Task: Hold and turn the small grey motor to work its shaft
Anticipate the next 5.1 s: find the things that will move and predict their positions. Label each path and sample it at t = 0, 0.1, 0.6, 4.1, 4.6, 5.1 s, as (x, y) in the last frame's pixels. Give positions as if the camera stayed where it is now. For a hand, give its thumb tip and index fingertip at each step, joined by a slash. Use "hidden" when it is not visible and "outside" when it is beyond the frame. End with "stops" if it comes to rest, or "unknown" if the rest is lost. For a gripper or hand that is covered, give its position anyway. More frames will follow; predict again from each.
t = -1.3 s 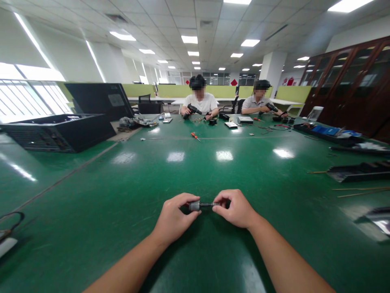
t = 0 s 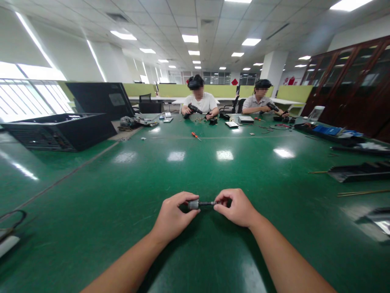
right hand: (215, 207)/(215, 207) (216, 207)/(215, 207) (217, 207)/(216, 207) (210, 220)/(204, 210) (209, 220)/(204, 210) (211, 211)/(208, 204)

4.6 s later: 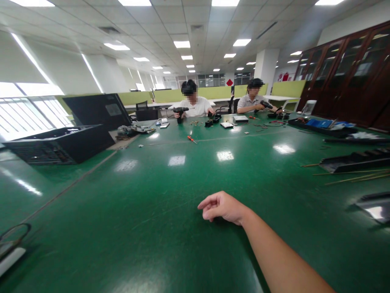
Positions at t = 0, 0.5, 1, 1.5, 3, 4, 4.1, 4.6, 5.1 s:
small grey motor with shaft: hidden (140, 244) (197, 206) stops
right hand: (203, 219)/(199, 210) (206, 211)/(203, 205) (216, 208)/(210, 201) (210, 213)/(204, 205) (208, 211)/(203, 205) (206, 208)/(203, 206) stops

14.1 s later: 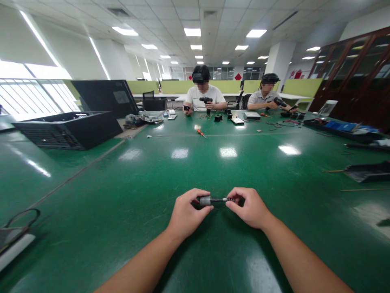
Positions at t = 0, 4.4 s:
left hand: (210, 206)/(210, 196) (174, 214)/(173, 199)
right hand: (228, 203)/(227, 203) (226, 188)/(220, 183)

